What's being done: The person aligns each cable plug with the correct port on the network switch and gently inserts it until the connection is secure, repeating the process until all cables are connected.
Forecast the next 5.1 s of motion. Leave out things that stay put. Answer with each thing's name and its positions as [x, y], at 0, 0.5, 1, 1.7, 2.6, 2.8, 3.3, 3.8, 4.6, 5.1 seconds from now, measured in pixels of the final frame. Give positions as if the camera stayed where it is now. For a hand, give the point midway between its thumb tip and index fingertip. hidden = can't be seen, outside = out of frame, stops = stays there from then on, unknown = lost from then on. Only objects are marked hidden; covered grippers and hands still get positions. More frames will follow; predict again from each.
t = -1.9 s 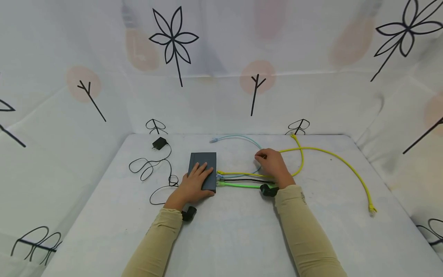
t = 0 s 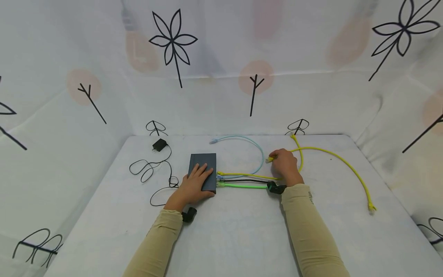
yellow ethernet cable: [328, 152] [327, 153] [322, 153] [320, 154] [311, 148] stops
right hand: [280, 157] [277, 156] [269, 153] [266, 157] [262, 158] stops

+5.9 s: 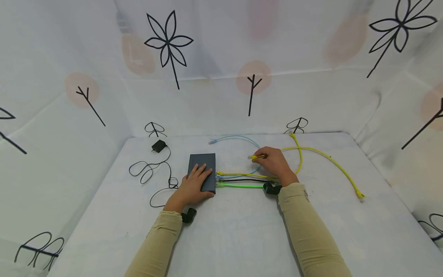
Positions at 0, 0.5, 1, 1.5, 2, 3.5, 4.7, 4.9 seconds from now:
yellow ethernet cable: [310, 148] [306, 146] [304, 147] [304, 147] [303, 146] [290, 146] [286, 148] [286, 149]
right hand: [260, 159] [258, 157] [255, 158] [256, 152] [253, 154] [239, 166] [230, 169] [230, 170]

